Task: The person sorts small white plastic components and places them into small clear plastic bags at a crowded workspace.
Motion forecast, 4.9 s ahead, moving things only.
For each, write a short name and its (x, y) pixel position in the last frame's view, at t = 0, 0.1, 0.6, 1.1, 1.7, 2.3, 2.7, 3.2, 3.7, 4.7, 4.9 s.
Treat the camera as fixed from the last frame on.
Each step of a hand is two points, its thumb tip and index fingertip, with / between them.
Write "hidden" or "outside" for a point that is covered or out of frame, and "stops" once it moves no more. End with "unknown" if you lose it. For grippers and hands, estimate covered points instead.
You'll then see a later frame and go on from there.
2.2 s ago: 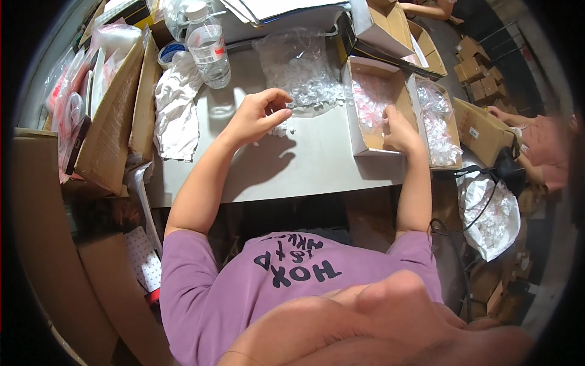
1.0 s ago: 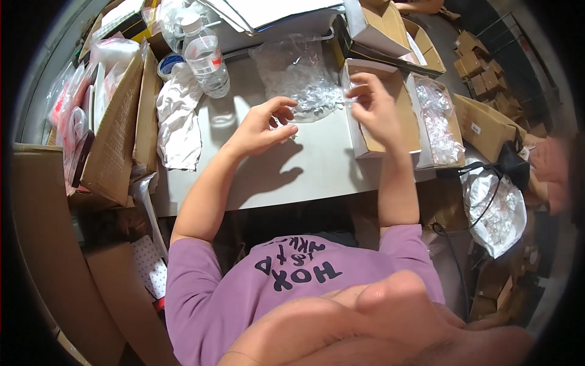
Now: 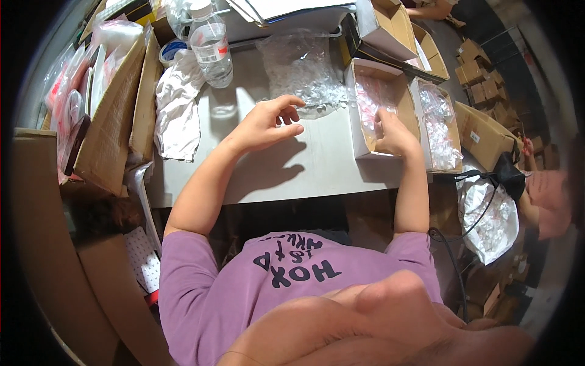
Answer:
small clear zip bag: hidden hidden (298, 108) (273, 90) (261, 83) (266, 88) (271, 92) (274, 102) (292, 119) (294, 113) (294, 113)
pinch of small white plastic components: hidden hidden hidden hidden hidden hidden (299, 132) (305, 128) (293, 120) stops
left hand: (300, 127)/(301, 106) (300, 128)/(302, 107) (302, 120)/(300, 107) (272, 89)/(273, 86) (259, 77)/(258, 82) (262, 81)/(261, 86) (269, 87)/(267, 87) (279, 106)/(278, 96) (295, 128)/(295, 114) (294, 126)/(302, 99) (295, 125)/(303, 97)
right hand: (380, 142)/(379, 121) (380, 139)/(378, 119) (310, 104)/(317, 106) (293, 133)/(295, 119) (300, 143)/(296, 122) (298, 136)/(293, 123) (301, 134)/(294, 127) (307, 130)/(302, 124) (302, 119)/(299, 110) stops

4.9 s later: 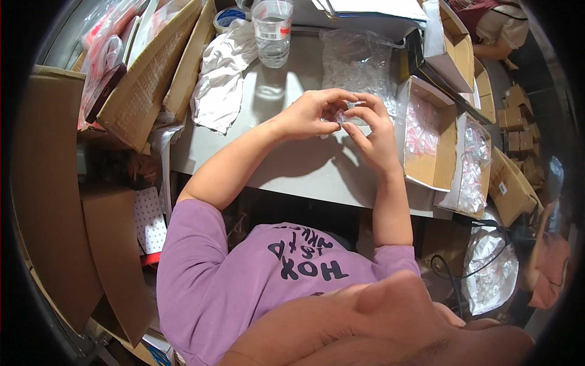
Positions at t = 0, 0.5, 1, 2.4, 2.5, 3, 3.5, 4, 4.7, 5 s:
small clear zip bag: (342, 115) (349, 116) (347, 119) (335, 122) (336, 124) (438, 142) hidden hidden hidden hidden
left hand: (339, 127)/(355, 102) (341, 119)/(349, 105) (343, 116)/(342, 112) (335, 119)/(331, 117) (335, 119)/(331, 118) (330, 102)/(330, 98) (332, 91)/(333, 81) (334, 100)/(332, 90) (337, 100)/(337, 90) (316, 67)/(314, 54)
right hand: (346, 125)/(350, 116) (350, 123)/(358, 119) (348, 122)/(353, 119) (339, 127)/(342, 123) (340, 128)/(344, 126) (441, 153)/(442, 164) (360, 132)/(361, 119) (385, 132)/(386, 117) (417, 143)/(421, 132) (424, 135)/(428, 130)

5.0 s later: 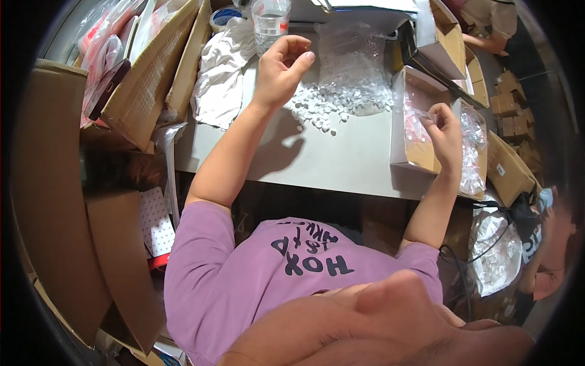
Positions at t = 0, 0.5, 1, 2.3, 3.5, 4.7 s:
small clear zip bag: (421, 115) (345, 108) (350, 112) (330, 86) (319, 87) (336, 109)
pinch of small white plastic components: hidden hidden hidden (348, 129) hidden (341, 111)
left hand: (315, 60)/(312, 48) (345, 117)/(347, 100) (340, 117)/(351, 111) (330, 81)/(329, 76) (318, 83)/(319, 78) (339, 116)/(340, 104)
right hand: (421, 122)/(425, 116) (341, 117)/(350, 97) (349, 121)/(352, 102) (350, 134)/(351, 121) (335, 131)/(334, 126) (349, 114)/(346, 106)

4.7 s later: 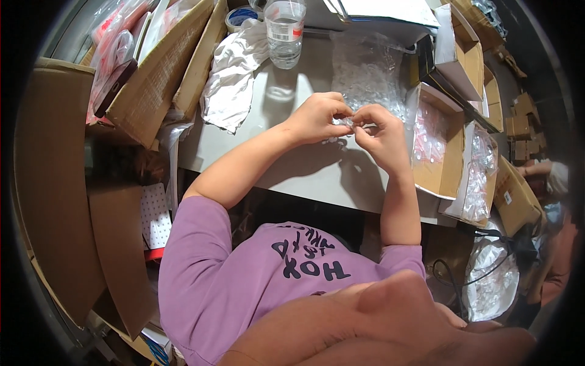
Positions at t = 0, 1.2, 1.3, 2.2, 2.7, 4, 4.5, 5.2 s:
small clear zip bag: (346, 122) (350, 121) (352, 121) (359, 109) (355, 114) (359, 137) (481, 195) hidden
pinch of small white plastic components: (350, 124) (349, 122) (351, 122) (358, 111) hidden (358, 139) (480, 196) hidden
left hand: (348, 128)/(351, 116) (347, 133)/(355, 120) (348, 133)/(357, 117) (349, 110)/(352, 104) (350, 115)/(351, 113) (345, 130)/(346, 129) (349, 133)/(356, 125) (356, 136)/(362, 126)
right hand: (358, 128)/(356, 120) (359, 134)/(355, 120) (359, 133)/(357, 121) (365, 118)/(368, 110) (355, 122)/(359, 117) (365, 149)/(372, 139) (477, 186)/(485, 183) (419, 149)/(422, 142)

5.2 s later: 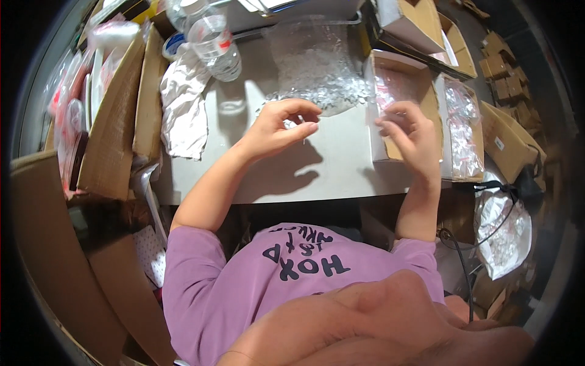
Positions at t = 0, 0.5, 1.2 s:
small clear zip bag: (384, 115) (284, 87) (281, 82)
left hand: (314, 128)/(318, 116) (282, 87)/(284, 79) (278, 77)/(280, 78)
right hand: (385, 120)/(386, 113) (318, 131)/(310, 114) (314, 141)/(307, 125)

